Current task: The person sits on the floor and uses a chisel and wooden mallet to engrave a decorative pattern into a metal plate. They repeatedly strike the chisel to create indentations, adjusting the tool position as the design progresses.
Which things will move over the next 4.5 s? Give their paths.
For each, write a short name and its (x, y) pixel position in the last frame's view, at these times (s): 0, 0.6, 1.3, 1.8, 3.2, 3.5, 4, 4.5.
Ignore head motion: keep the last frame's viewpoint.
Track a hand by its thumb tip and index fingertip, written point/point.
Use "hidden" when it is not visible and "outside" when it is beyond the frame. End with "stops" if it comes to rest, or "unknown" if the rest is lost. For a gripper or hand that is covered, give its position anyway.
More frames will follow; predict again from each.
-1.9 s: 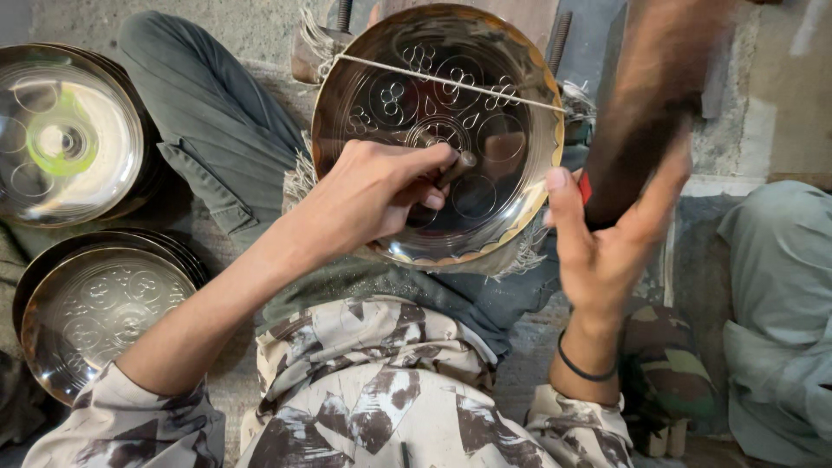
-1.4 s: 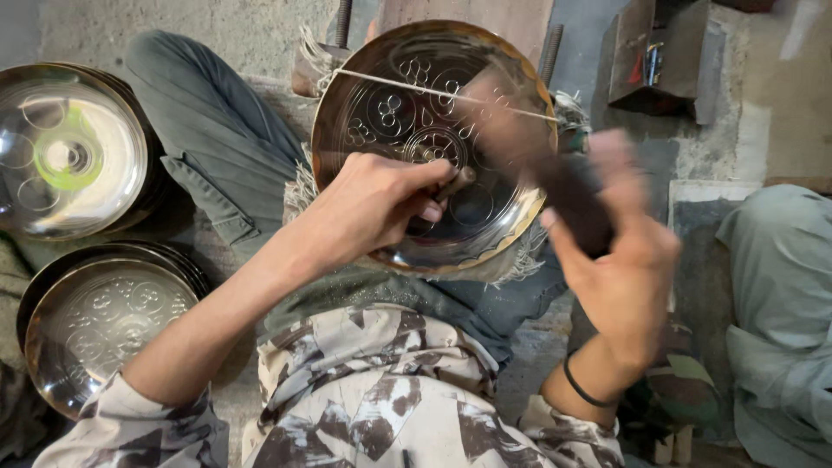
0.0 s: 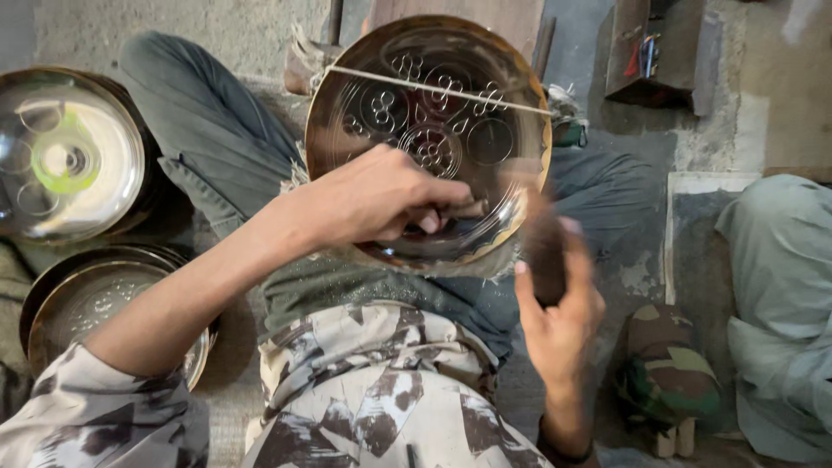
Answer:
wooden mallet stick: (537, 234) (518, 258) (592, 134) (417, 141) (611, 197) (516, 226) (534, 262) (562, 263)
small metal chisel: (465, 209) (468, 217) (398, 171) (401, 180) (472, 195) (472, 219) (464, 236) (475, 222)
left hand: (406, 222)/(469, 207) (428, 225)/(478, 202) (407, 186)/(396, 155) (406, 187)/(406, 176) (435, 211)/(467, 185) (437, 219)/(465, 210) (436, 230)/(476, 228) (429, 217)/(478, 216)
right hand: (525, 267)/(576, 222) (507, 286)/(548, 251) (529, 170)/(578, 123) (503, 144)/(424, 72) (540, 234)/(576, 184) (519, 262)/(582, 217) (507, 273)/(569, 247) (507, 276)/(577, 251)

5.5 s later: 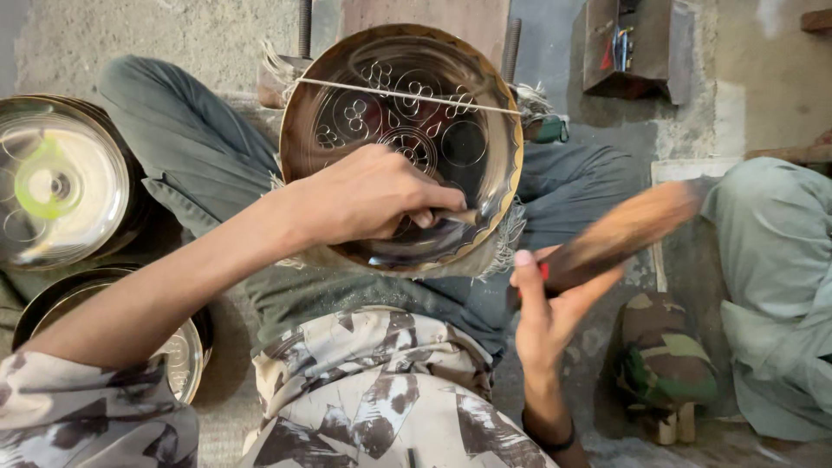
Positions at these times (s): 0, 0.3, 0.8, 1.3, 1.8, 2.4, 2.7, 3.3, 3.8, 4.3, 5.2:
wooden mallet stick: (608, 242) (620, 187) (493, 74) (459, 64) (611, 228) (502, 68) (351, 120) (580, 89) (519, 189) (556, 240) (622, 203)
small metal chisel: (456, 216) (444, 196) (407, 167) (399, 163) (373, 184) (371, 173) (378, 177) (411, 174) (455, 199) (466, 231) (408, 179)
left hand: (411, 214)/(466, 201) (393, 213)/(442, 188) (375, 209)/(409, 164) (390, 193)/(396, 168) (386, 203)/(376, 165) (379, 195)/(366, 166) (377, 199)/(373, 171) (392, 205)/(409, 178) (426, 218)/(451, 191) (430, 237)/(471, 224) (394, 202)/(414, 170)
right hand: (529, 255)/(623, 222) (531, 213)/(591, 173) (476, 140)/(476, 74) (462, 155)/(432, 86) (551, 221)/(599, 215) (498, 117)/(523, 85) (441, 133)/(399, 66) (511, 162)/(554, 104) (530, 217)/(569, 177) (522, 260)/(585, 240) (535, 236)/(582, 204)

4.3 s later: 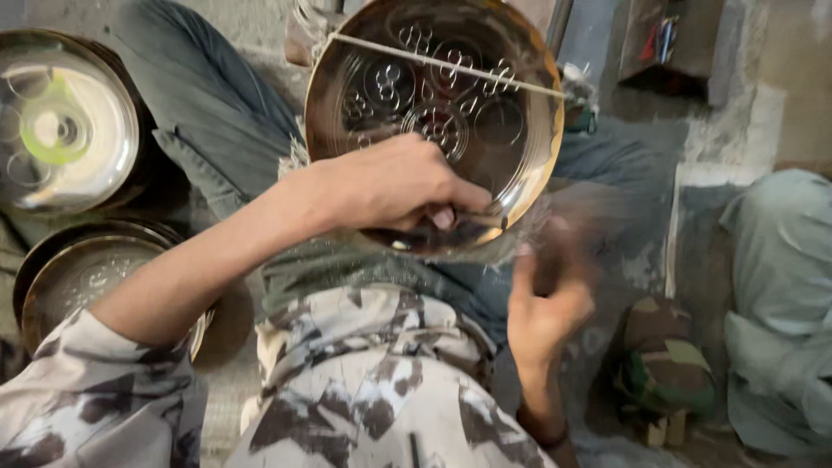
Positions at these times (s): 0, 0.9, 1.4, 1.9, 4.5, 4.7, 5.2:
wooden mallet stick: (569, 234) (646, 204) (645, 106) (434, 119) hidden hidden hidden
small metal chisel: (481, 217) (428, 157) (435, 154) (406, 159) (380, 153) stops
left hand: (443, 220)/(487, 210) (411, 180)/(435, 148) (387, 195)/(428, 148) (395, 187)/(412, 155) (391, 177)/(382, 139) (396, 176)/(385, 140) (389, 173)/(381, 142)
right hand: (532, 251)/(600, 237) (550, 228)/(602, 200) (564, 153)/(610, 112) (509, 140)/(503, 65) unknown

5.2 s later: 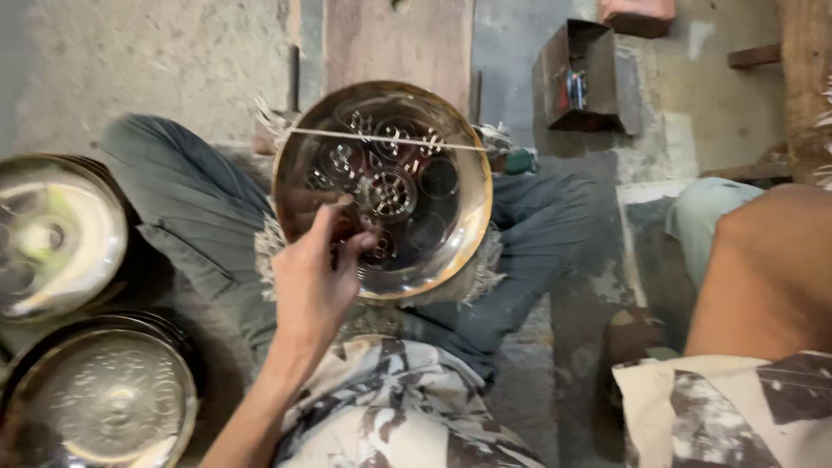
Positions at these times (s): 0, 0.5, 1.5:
small metal chisel: (350, 212) (349, 201) (447, 238)
left hand: (361, 232)/(349, 206) (363, 226)/(353, 197) (409, 240)/(458, 233)

